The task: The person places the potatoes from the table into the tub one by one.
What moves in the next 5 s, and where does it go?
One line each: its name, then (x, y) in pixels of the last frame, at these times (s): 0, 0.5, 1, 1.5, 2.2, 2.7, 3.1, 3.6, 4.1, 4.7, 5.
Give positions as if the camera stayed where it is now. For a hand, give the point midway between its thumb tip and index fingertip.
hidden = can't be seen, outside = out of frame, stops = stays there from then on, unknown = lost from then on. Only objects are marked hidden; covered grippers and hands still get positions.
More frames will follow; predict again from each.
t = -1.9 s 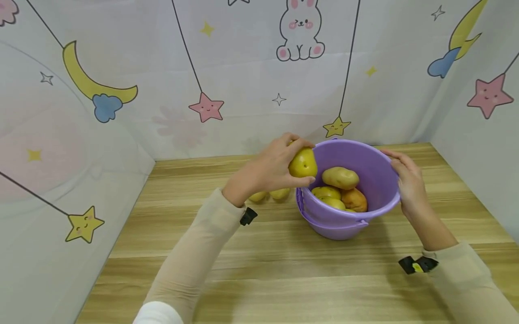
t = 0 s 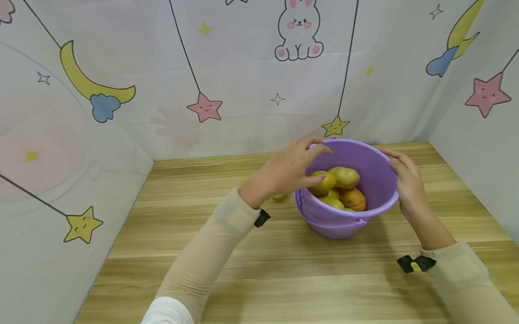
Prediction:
left hand: (323, 165) (314, 162) (302, 160) (288, 162) (271, 167) (262, 174) (260, 179) (258, 183) stops

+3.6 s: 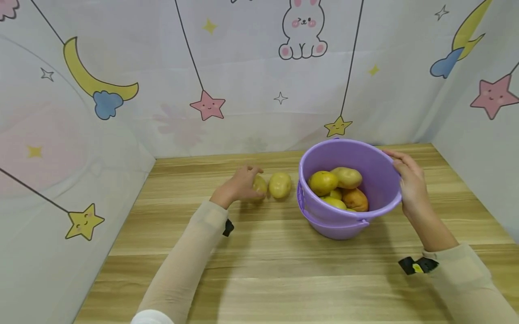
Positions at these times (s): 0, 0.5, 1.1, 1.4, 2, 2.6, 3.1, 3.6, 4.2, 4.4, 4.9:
pale yellow potato: (258, 187) (258, 187) (258, 187) (257, 187) (255, 184) (265, 180) (273, 170) (288, 159) (322, 166) (329, 169) (336, 179)
left hand: (260, 182) (259, 185) (260, 185) (258, 184) (257, 182) (268, 178) (276, 168) (292, 157) (327, 165) (334, 168) (340, 178)

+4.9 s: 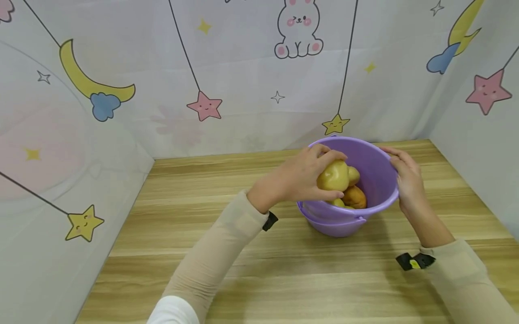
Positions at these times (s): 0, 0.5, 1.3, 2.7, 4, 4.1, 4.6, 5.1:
pale yellow potato: (333, 177) (329, 187) (322, 187) stops
left hand: (337, 176) (332, 173) (310, 162) (279, 167) (281, 180) stops

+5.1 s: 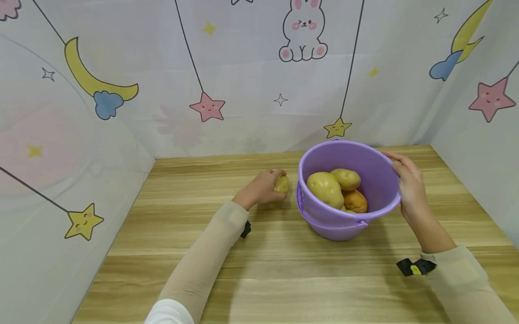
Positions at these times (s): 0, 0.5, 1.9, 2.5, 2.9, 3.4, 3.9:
pale yellow potato: (281, 184) (277, 178) (299, 149) (336, 158) (340, 166) (358, 166) (358, 166)
left hand: (281, 184) (278, 177) (302, 148) (338, 158) (339, 159) (330, 159) (318, 158)

